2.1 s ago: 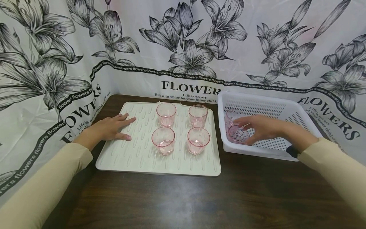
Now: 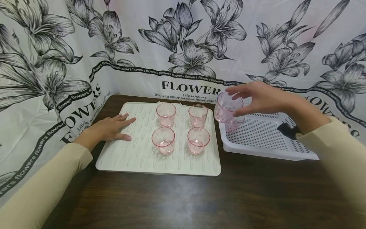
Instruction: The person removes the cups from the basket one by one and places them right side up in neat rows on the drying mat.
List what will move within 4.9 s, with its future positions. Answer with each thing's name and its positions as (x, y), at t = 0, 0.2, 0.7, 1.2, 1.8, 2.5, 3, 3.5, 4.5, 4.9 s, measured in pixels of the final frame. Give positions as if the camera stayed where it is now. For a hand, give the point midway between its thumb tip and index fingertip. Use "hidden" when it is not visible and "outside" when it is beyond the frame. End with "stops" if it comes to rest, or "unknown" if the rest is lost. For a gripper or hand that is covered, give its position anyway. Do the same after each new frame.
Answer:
clear pink cup: (228, 107) (214, 105) (177, 108) (145, 124) (135, 144) (136, 146) (135, 146) (134, 144) stops
right hand: (226, 103) (212, 100) (174, 103) (140, 120) (129, 140) (131, 142) (129, 141) (128, 139) (142, 121) (188, 101)

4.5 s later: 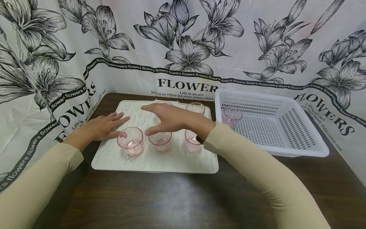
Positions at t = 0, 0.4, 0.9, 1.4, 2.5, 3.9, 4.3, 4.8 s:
clear pink cup: (232, 117) (232, 117) (232, 117) (232, 117) (236, 110) (182, 87) (154, 90) (139, 98)
right hand: (138, 120) (185, 99) (224, 103) (227, 113) (234, 106) (180, 80) (151, 83) (134, 93)

